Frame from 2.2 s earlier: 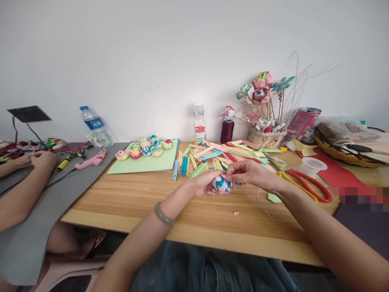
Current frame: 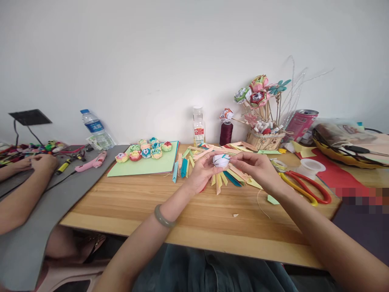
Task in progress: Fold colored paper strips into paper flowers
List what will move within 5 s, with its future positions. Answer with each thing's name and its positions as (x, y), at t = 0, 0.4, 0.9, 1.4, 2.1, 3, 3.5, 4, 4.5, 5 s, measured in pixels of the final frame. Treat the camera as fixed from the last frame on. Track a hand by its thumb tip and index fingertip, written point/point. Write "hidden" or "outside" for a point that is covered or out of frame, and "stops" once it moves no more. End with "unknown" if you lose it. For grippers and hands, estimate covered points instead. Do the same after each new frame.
blue and white paper flower: (221, 161) (221, 160) (220, 161) (220, 159) (220, 162) (220, 174) (224, 171) (222, 168) (221, 162) (221, 164)
left hand: (225, 169)/(223, 154) (226, 169)/(224, 152) (226, 168)/(222, 153) (207, 151)/(224, 158) (212, 156)/(221, 156) (219, 164)/(223, 162) (218, 162)/(227, 161) (219, 159)/(224, 165) (221, 159)/(221, 156) (221, 160)/(220, 160)
right hand: (230, 160)/(231, 165) (226, 164)/(229, 165) (227, 165)/(228, 166) (234, 170)/(228, 168) (230, 160)/(229, 160) (229, 167)/(230, 173) (231, 162)/(232, 170) (231, 164)/(230, 165) (229, 165)/(229, 167) (230, 167)/(226, 167)

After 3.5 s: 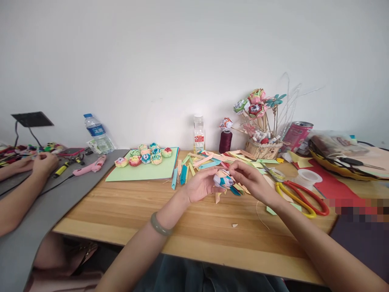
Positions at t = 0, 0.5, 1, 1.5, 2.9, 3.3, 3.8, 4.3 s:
blue and white paper flower: (223, 179) (221, 176) (220, 170) (220, 172) (222, 172) (222, 175) (221, 171) (220, 167)
left hand: (218, 170)/(226, 169) (219, 167)/(223, 173) (220, 168)/(220, 164) (220, 168)/(220, 168) (220, 169)/(222, 168) (221, 170)/(222, 172) (219, 167)/(222, 165) (225, 175)/(220, 159)
right hand: (230, 171)/(231, 178) (230, 173)/(229, 173) (228, 173)/(228, 175) (229, 176)/(225, 175) (229, 175)/(229, 173) (229, 178)/(227, 179) (236, 167)/(233, 168) (229, 172)/(228, 172)

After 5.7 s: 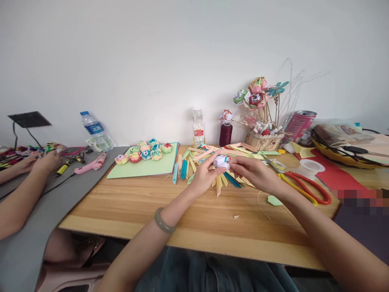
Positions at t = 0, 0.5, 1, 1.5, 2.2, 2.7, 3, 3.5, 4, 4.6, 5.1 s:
left hand: (226, 167)/(221, 149) (227, 170)/(223, 150) (227, 170)/(224, 151) (226, 168)/(223, 151) (223, 167)/(223, 152) (224, 166)/(223, 148) (223, 166)/(225, 150) (222, 165)/(229, 153) (223, 166)/(228, 154) (225, 168)/(225, 156) (223, 167)/(221, 156)
right hand: (230, 166)/(229, 172) (230, 168)/(228, 173) (227, 169)/(229, 174) (230, 168)/(227, 171) (228, 167)/(224, 171) (227, 166)/(226, 171) (227, 167)/(225, 172) (226, 169)/(227, 172) (223, 170)/(228, 173) (227, 166)/(226, 168) (226, 162)/(227, 168)

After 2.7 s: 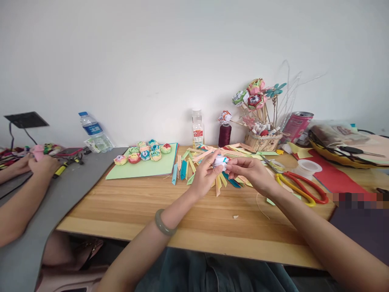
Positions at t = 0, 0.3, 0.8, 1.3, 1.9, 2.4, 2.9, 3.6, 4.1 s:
left hand: (223, 166)/(222, 149) (223, 166)/(224, 151) (222, 165)/(228, 154) (222, 166)/(227, 155) (224, 168)/(224, 156) (223, 167)/(220, 156) (224, 168)/(223, 158) (223, 167)/(219, 157) (221, 165)/(217, 156)
right hand: (226, 167)/(225, 171) (226, 168)/(225, 172) (226, 170)/(226, 172) (222, 170)/(228, 173) (226, 166)/(225, 168) (225, 162)/(226, 169) (228, 163)/(228, 170) (229, 161)/(226, 168) (228, 165)/(221, 163)

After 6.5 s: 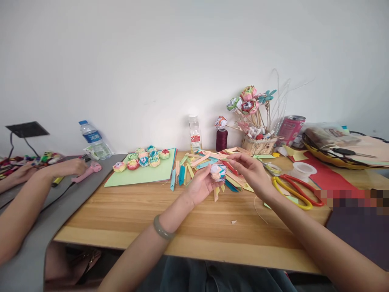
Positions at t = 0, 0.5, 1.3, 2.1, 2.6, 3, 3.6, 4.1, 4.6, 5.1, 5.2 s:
left hand: (210, 164)/(219, 164) (218, 171)/(212, 156) (223, 174)/(214, 156) (219, 169)/(213, 158) (220, 169)/(214, 159) (220, 170)/(214, 159) (218, 169)/(213, 155) (221, 171)/(216, 157) stops
right hand: (228, 161)/(225, 162) (227, 165)/(222, 164) (222, 170)/(222, 171) (225, 165)/(224, 167) (220, 169)/(219, 173) (222, 169)/(220, 172) (224, 169)/(221, 174) (222, 174)/(220, 175) stops

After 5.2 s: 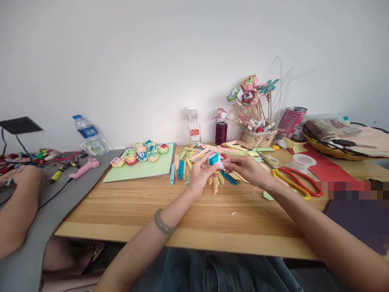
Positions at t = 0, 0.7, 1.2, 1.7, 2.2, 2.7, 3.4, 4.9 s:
blue and white paper flower: (216, 161) (219, 161) (218, 162) (217, 164) (216, 172) (215, 177) (215, 181) (216, 169)
left hand: (221, 164)/(214, 151) (222, 166)/(217, 152) (222, 167)/(218, 152) (220, 166)/(219, 154) (214, 159)/(220, 172) (213, 159)/(219, 174) (213, 159)/(221, 178) (210, 156)/(223, 159)
right hand: (221, 164)/(221, 170) (220, 169)/(225, 172) (220, 169)/(224, 173) (221, 163)/(225, 172) (220, 169)/(214, 166) (220, 171)/(212, 171) (216, 174)/(218, 178) (224, 157)/(223, 160)

